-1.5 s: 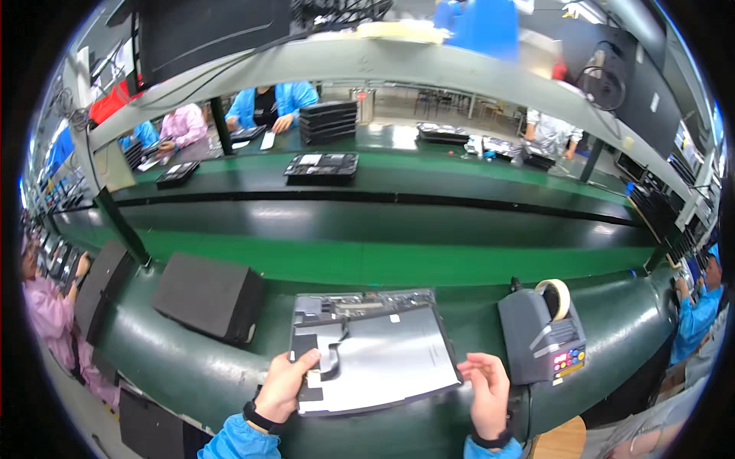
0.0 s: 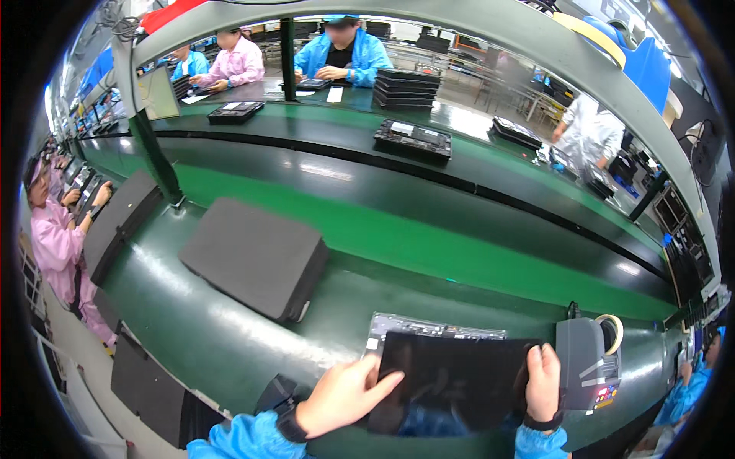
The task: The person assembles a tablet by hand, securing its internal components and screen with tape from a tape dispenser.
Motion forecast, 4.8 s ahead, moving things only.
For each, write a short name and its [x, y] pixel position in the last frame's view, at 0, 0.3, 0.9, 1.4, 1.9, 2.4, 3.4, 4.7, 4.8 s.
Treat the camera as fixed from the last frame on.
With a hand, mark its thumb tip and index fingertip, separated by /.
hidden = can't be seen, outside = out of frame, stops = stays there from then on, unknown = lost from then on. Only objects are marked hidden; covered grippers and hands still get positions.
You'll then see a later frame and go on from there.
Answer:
black Acer tablet: [454, 381] [441, 397] [434, 368] [434, 366] [427, 366] [428, 369] [427, 345] [447, 389] [447, 388]
left hand: [398, 378]/[374, 380] [385, 390]/[362, 398] [364, 363]/[353, 368] [367, 369]/[352, 373] [362, 369]/[348, 373] [379, 309]/[367, 329] [352, 285]/[368, 291] outside/[416, 437] outside/[418, 440]
right hand: [532, 351]/[527, 359] [518, 368]/[509, 375] [511, 335]/[506, 349] [507, 334]/[508, 352] [502, 331]/[515, 344] [500, 328]/[501, 343] [496, 383]/[485, 388] [520, 359]/[515, 357] [517, 354]/[513, 352]

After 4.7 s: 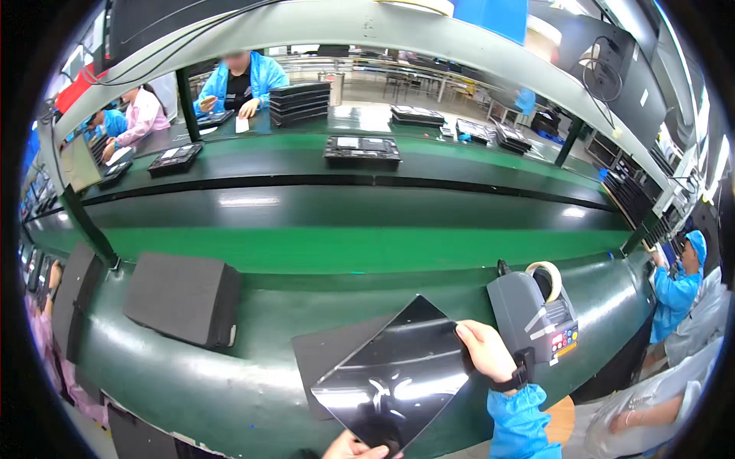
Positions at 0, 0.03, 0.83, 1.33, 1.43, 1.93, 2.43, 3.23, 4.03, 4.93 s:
black Acer tablet: [393, 376] [392, 376] [386, 358] [384, 373] [390, 370] [371, 361] [372, 363] [377, 363] stops
small piece of masking tape: hidden hidden hidden hidden hidden hidden hidden [548, 390] [443, 301] [427, 330]
left hand: [386, 450]/[380, 429] [391, 450]/[383, 431] [306, 373]/[289, 359] [315, 379]/[296, 366] [304, 376]/[287, 363] [291, 363]/[279, 341] [383, 295]/[379, 293] stops
right hand: [460, 330]/[456, 329] [455, 327]/[452, 325] [424, 295]/[423, 294] [433, 311]/[430, 310] [435, 309]/[431, 307] [399, 294]/[398, 291] [526, 376]/[518, 374] [547, 376]/[540, 384] [433, 307]/[438, 308] [430, 325]/[430, 337]

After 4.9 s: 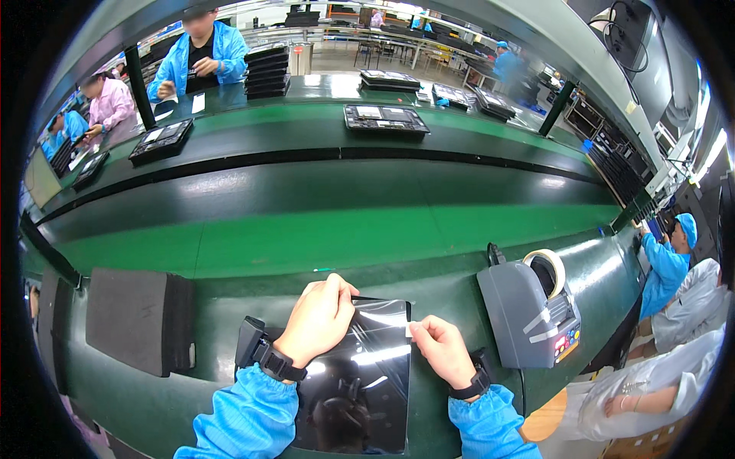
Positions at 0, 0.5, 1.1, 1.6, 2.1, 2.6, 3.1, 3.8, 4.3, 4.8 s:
black Acer tablet: [355, 374] [351, 381] [356, 381] [356, 366] [328, 374] [351, 399] [365, 438] [343, 457] [340, 455] [336, 453]
small piece of masking tape: [409, 330] [412, 331] [401, 311] [416, 309] [414, 345] [431, 423] outside hidden hidden hidden
small piece of masking tape: hidden hidden hidden hidden hidden hidden [590, 353] [321, 406] [318, 399] [314, 396]
left hand: [347, 293]/[343, 294] [369, 311]/[353, 272] [367, 307]/[352, 275] [260, 370]/[250, 345] [223, 383]/[221, 362] [242, 392]/[240, 376] [298, 409]/[283, 390] [307, 414]/[295, 394] [307, 412]/[293, 393] [307, 406]/[295, 390]
right hand: [412, 326]/[412, 339] [429, 327]/[437, 330] [402, 310]/[408, 329] [415, 309]/[408, 328] [416, 339]/[398, 354] [555, 374]/[541, 378] [591, 358]/[583, 367] [328, 410]/[345, 400] [332, 408]/[326, 395] [324, 400]/[333, 389]

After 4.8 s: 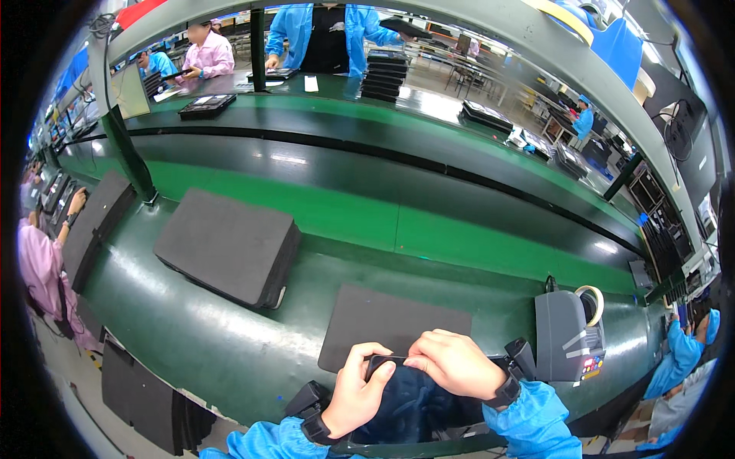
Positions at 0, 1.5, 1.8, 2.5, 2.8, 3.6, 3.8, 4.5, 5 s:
black Acer tablet: [423, 404] [414, 336] [412, 326] [431, 203] [388, 197] [368, 199] stops
small piece of masking tape: hidden [455, 381] [456, 375] [456, 235] [410, 225] [402, 214] stops
small piece of masking tape: [401, 359] [380, 281] [380, 266] [404, 168] hidden hidden hidden hidden hidden
left hand: [392, 367]/[384, 351] [356, 353]/[352, 327] [349, 338]/[348, 316] [385, 184]/[388, 187] [340, 188]/[336, 185] unknown
right hand: [410, 363]/[418, 357] [486, 334]/[472, 339] [511, 336]/[496, 335] [502, 336]/[488, 338] [490, 333]/[478, 332] [497, 340]/[485, 343] [554, 424]/[521, 420] [419, 392]/[411, 396] [419, 387]/[405, 382]

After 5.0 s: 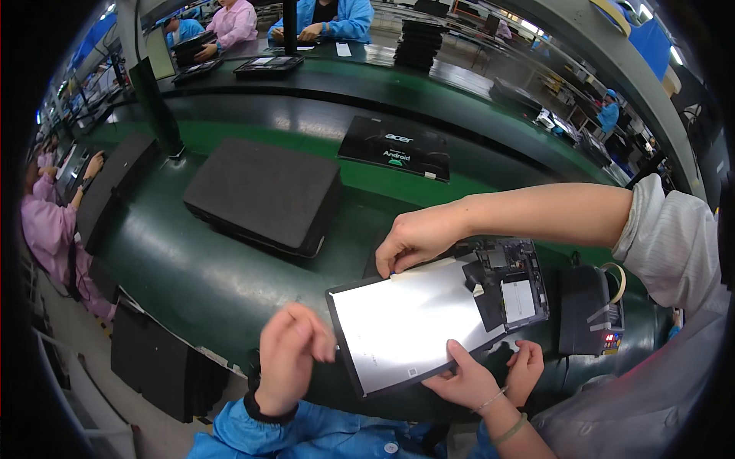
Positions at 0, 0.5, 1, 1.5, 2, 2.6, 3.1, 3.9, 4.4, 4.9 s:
left hand: [310, 326]/[326, 340] [309, 296]/[318, 304] [307, 293]/[315, 301] [308, 295]/[317, 304] [308, 295]/[317, 305] [305, 294]/[315, 303] stops
right hand: [446, 348]/[430, 344] [457, 341]/[438, 354] [454, 345]/[439, 352] [448, 350]/[433, 352] [430, 373]/[429, 364] [420, 384]/[423, 365] [462, 345]/[445, 351] [518, 312]/[518, 302] [511, 346]/[495, 338] [492, 317]/[487, 312]

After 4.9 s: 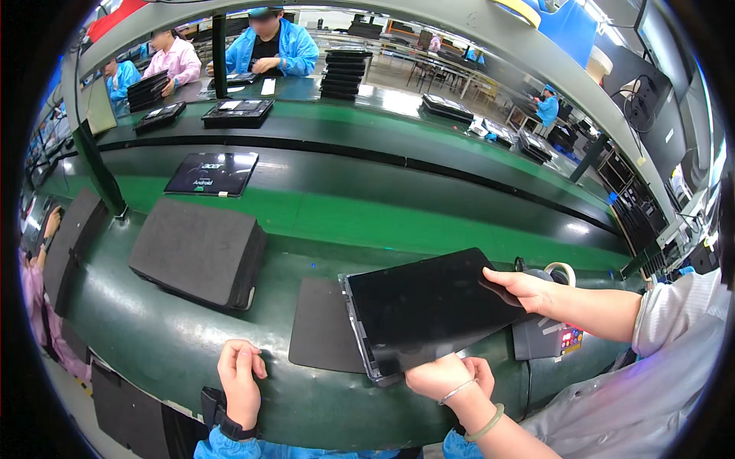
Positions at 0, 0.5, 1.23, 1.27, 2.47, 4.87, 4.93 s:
right hand: [432, 342]/[426, 337] [417, 382]/[404, 385] [387, 372]/[379, 382] [386, 372]/[378, 381] [381, 369]/[363, 376] [434, 390]/[419, 396] [405, 399]/[383, 406]

